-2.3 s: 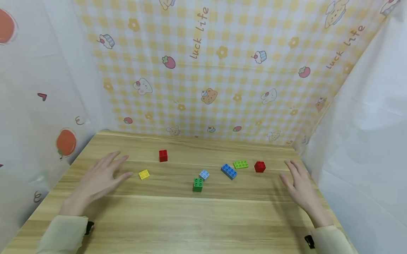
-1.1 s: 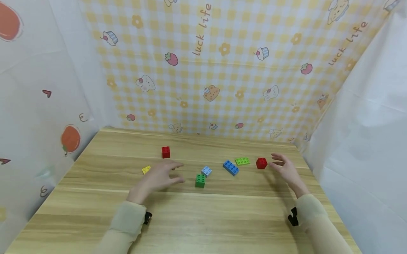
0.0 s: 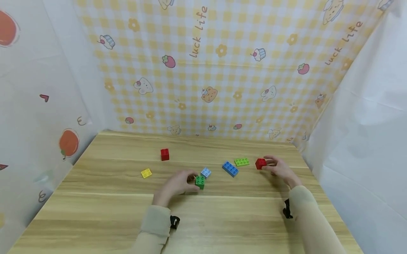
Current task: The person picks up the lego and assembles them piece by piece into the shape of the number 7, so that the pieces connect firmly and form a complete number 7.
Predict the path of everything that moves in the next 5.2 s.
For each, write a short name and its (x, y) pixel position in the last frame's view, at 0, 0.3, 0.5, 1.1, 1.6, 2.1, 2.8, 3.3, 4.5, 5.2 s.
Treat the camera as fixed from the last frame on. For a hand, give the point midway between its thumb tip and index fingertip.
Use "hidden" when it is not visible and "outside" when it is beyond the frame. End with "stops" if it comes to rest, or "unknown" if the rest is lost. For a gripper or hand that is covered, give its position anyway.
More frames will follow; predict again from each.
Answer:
red square lego brick: (261, 164) (262, 163) (262, 163) (258, 160) (238, 157) (221, 161) (205, 171) (201, 174) stops
right hand: (262, 163) (260, 163) (259, 164) (257, 161) (236, 159) (219, 163) (202, 173) (198, 176) stops

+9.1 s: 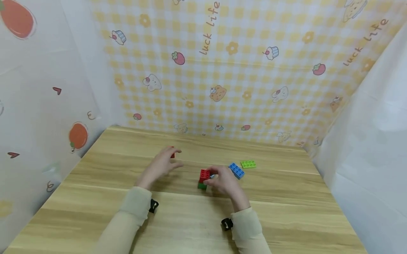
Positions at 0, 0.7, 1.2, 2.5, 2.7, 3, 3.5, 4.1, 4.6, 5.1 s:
red square lego brick: (172, 154) (171, 151) (171, 152) (178, 149) (181, 150) (188, 154) (196, 161) (198, 162) (204, 166) (206, 167)
left hand: (179, 159) (168, 149) (170, 152) (178, 150) (181, 151) (187, 156) (196, 163) (199, 164) (205, 169) (207, 170)

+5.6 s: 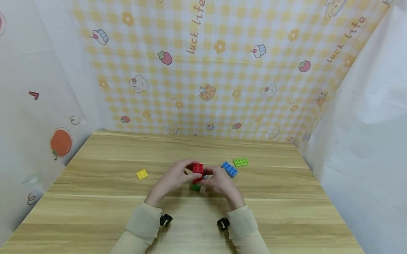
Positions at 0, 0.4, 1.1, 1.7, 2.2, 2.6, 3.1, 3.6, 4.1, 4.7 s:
right hand: (194, 179) (194, 179) (193, 179) (193, 180) (194, 180) (209, 174) (236, 163) (242, 160) (242, 163) (242, 166)

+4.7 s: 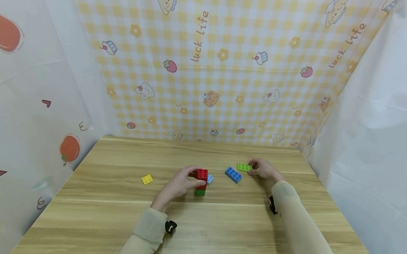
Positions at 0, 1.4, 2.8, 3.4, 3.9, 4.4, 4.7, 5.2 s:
lime green lego plate: (245, 167) (227, 155) (200, 165) (195, 169) stops
left hand: (202, 178) (202, 178) (202, 178) (201, 179) (200, 180) (200, 181) (201, 182) (193, 180)
right hand: (246, 170) (229, 159) (203, 171) (198, 173) stops

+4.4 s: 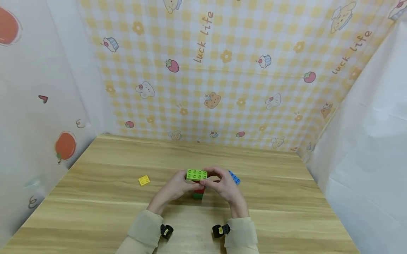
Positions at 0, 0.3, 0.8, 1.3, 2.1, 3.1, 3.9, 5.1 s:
yellow square lego plate: (144, 181) (144, 181) (144, 181) (144, 181) (145, 181) (150, 179) (163, 175) (181, 173)
left hand: (200, 183) (200, 185) (192, 183) (162, 175) (143, 181) (149, 182) (162, 178) (182, 176)

